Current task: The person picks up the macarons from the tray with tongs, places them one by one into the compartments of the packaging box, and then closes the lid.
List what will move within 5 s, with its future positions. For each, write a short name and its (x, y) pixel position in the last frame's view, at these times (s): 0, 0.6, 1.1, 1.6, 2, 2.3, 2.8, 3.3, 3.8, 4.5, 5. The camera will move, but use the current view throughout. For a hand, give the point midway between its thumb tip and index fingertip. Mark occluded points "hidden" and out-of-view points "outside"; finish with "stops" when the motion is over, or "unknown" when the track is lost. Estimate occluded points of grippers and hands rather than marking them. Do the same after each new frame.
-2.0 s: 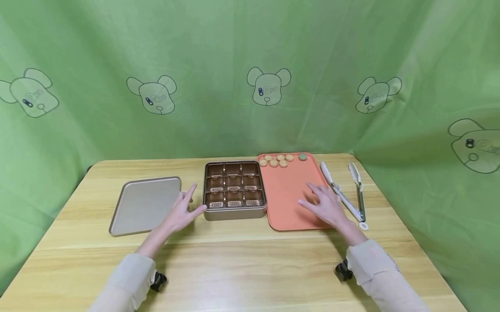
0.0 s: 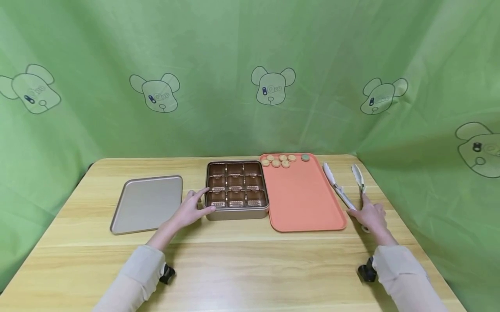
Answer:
white-tipped metal tongs: (352, 192) (352, 189) (353, 189) (352, 184) (338, 180) (324, 182) (313, 182) (310, 181) (309, 181) (306, 183) (299, 188)
tan macaron: (286, 164) (286, 164) (286, 164) (286, 164) (286, 164) (286, 164) (286, 164) (286, 164) (288, 164) (278, 169) (265, 175)
right hand: (367, 200) (367, 202) (367, 197) (366, 187) (354, 187) (342, 186) (332, 186) (326, 184) (326, 184) (329, 189) (323, 194)

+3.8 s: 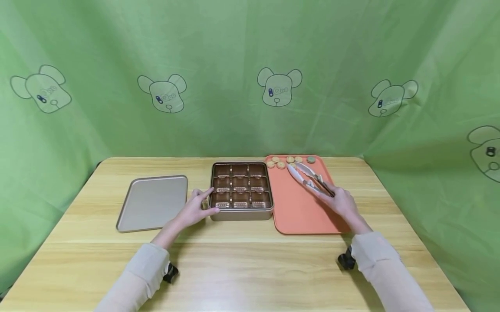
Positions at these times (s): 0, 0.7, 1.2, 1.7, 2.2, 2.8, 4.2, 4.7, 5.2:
white-tipped metal tongs: (315, 183) (311, 185) (304, 190) (301, 198) (300, 201) (309, 186) (304, 179) stops
tan macaron: (293, 166) (283, 171) (270, 176) (264, 189) (262, 194) (260, 205) stops
tan macaron: (281, 165) (281, 165) (281, 165) (281, 165) (281, 165) (281, 165) (281, 165) (282, 164) (270, 164)
right hand: (332, 186) (335, 191) (329, 196) (328, 204) (326, 205) (332, 193) (323, 184) (326, 186) (327, 190)

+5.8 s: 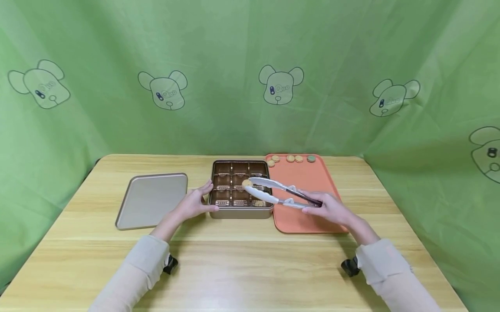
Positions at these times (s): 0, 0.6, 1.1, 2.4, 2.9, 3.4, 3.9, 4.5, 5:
white-tipped metal tongs: (287, 194) (285, 200) (288, 192) (296, 175) (297, 175) (301, 180) (303, 180) (295, 182) (276, 192)
tan macaron: (247, 183) (245, 193) (242, 203) stops
tan macaron: (271, 163) (271, 163) (271, 163) (271, 163) (273, 165) (276, 169) (276, 167) (261, 167) (240, 183)
right hand: (312, 199) (311, 204) (312, 197) (315, 179) (316, 180) (323, 185) (324, 185) (318, 188) (301, 196)

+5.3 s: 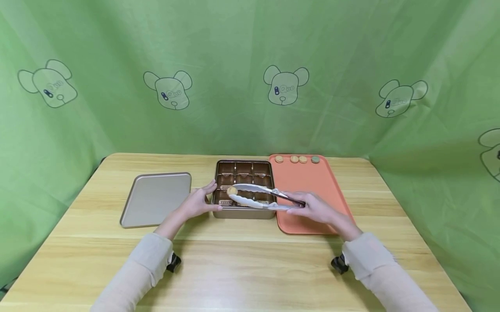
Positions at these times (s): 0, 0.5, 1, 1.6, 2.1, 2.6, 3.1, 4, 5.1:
white-tipped metal tongs: (269, 198) (265, 197) (267, 198) (299, 176) (312, 181) (309, 180) (299, 173) (302, 177) (307, 180)
tan macaron: (232, 191) (228, 192) (227, 202) stops
right hand: (296, 201) (292, 201) (293, 201) (321, 183) (333, 186) (328, 185) (318, 179) (322, 182) (329, 186)

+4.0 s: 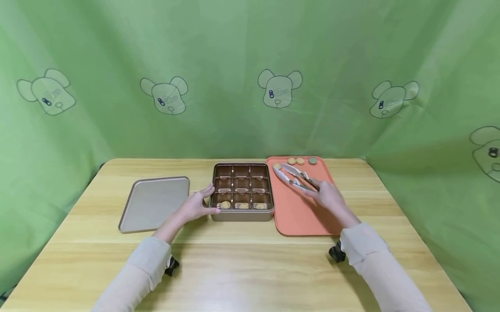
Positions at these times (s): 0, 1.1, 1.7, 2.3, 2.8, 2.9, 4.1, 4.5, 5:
white-tipped metal tongs: (298, 179) (304, 182) (300, 188) (299, 190) (305, 184) (309, 180) (308, 174) stops
tan macaron: (277, 166) (276, 166) (264, 177) (260, 190) stops
right hand: (318, 183) (325, 187) (326, 195) (324, 195) (327, 191) (331, 187) (325, 183) stops

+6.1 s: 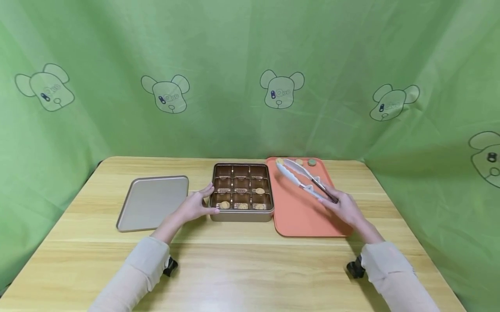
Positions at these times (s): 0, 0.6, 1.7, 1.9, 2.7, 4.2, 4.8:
white-tipped metal tongs: (311, 182) (293, 190) (284, 193) (290, 189) (321, 181) (314, 180) (306, 177)
tan macaron: (280, 162) (257, 176) (240, 191) stops
tan macaron: (299, 162) (299, 162) (299, 162) (299, 162) (299, 162) (297, 163) (280, 160)
right hand: (332, 190) (317, 196) (308, 196) (313, 194) (341, 189) (334, 185) (326, 186)

